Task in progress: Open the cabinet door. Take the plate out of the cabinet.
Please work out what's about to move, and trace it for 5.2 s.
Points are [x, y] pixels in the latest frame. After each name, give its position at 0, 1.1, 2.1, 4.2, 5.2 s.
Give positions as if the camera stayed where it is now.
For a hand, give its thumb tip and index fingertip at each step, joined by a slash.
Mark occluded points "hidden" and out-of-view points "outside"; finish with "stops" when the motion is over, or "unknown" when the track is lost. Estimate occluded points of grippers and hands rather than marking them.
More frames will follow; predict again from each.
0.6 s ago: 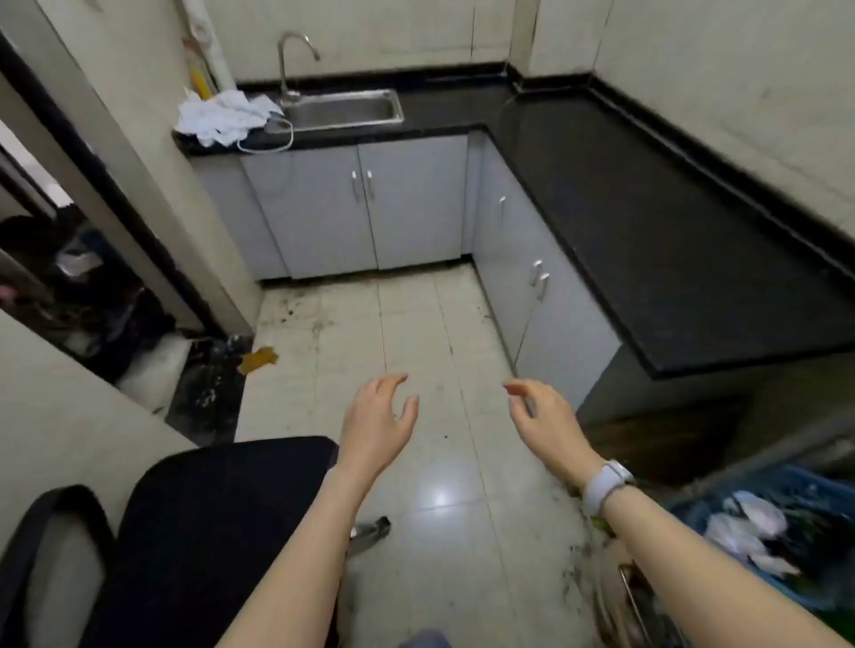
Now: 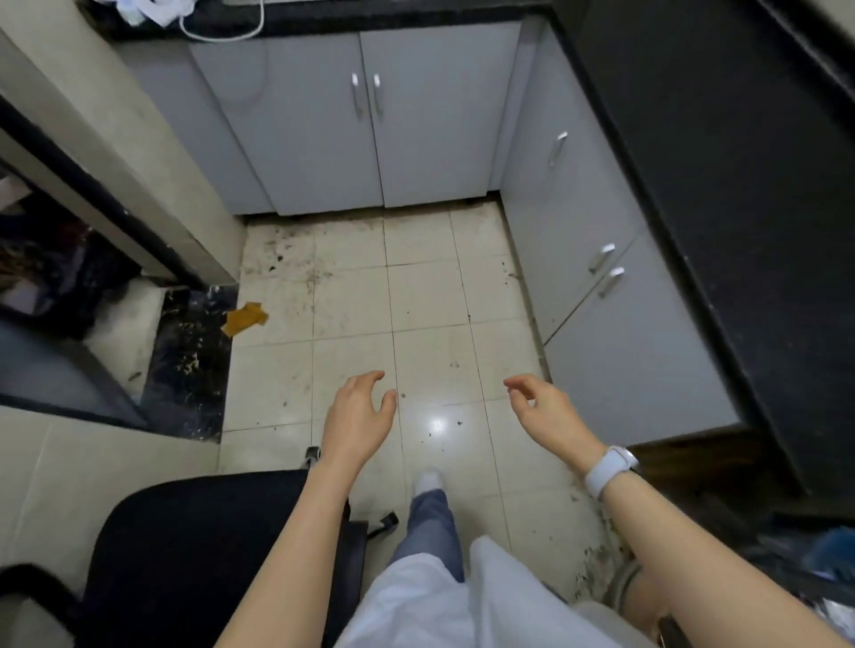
grey cabinet door: [537, 180] [537, 180] [537, 143] [509, 106] [509, 106]
white plate with red floral rim: hidden hidden hidden [593, 154] [480, 140]
left hand: [390, 385]/[380, 367] [472, 93]/[471, 99] [545, 143]/[562, 143] [521, 160]/[546, 151] [490, 124]/[497, 133]
right hand: [512, 387]/[502, 379] [531, 116]/[524, 128] [559, 157]/[577, 168] [572, 166]/[576, 173] [474, 152]/[476, 162]

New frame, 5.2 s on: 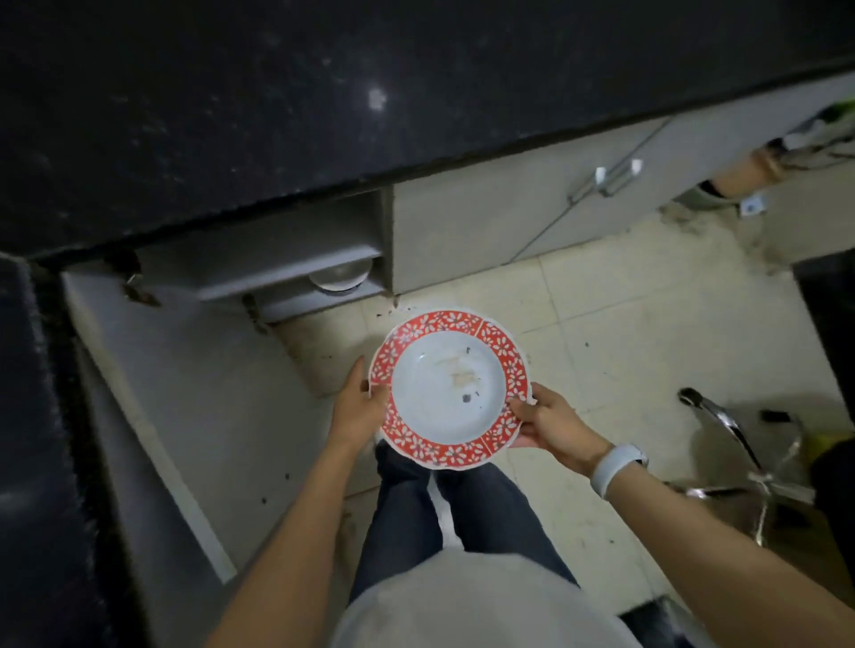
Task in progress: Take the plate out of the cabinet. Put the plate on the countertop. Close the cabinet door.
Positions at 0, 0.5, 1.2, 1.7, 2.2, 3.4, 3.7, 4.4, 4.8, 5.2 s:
grey cabinet door: [200, 408] [200, 408] [200, 408] [200, 408] [200, 408] [200, 408] [200, 408] [200, 408] [200, 408] [190, 426]
white plate with red floral rim: [450, 389] [744, 382] outside outside outside outside outside hidden hidden hidden
left hand: [400, 375]/[373, 357] [682, 316]/[676, 310] outside outside outside outside outside [646, 486]/[599, 486] [437, 624]/[398, 621] outside
right hand: [506, 397]/[499, 389] [813, 419]/[791, 410] outside outside outside outside outside [680, 328]/[651, 341] [397, 469]/[366, 475] [270, 493]/[186, 543]

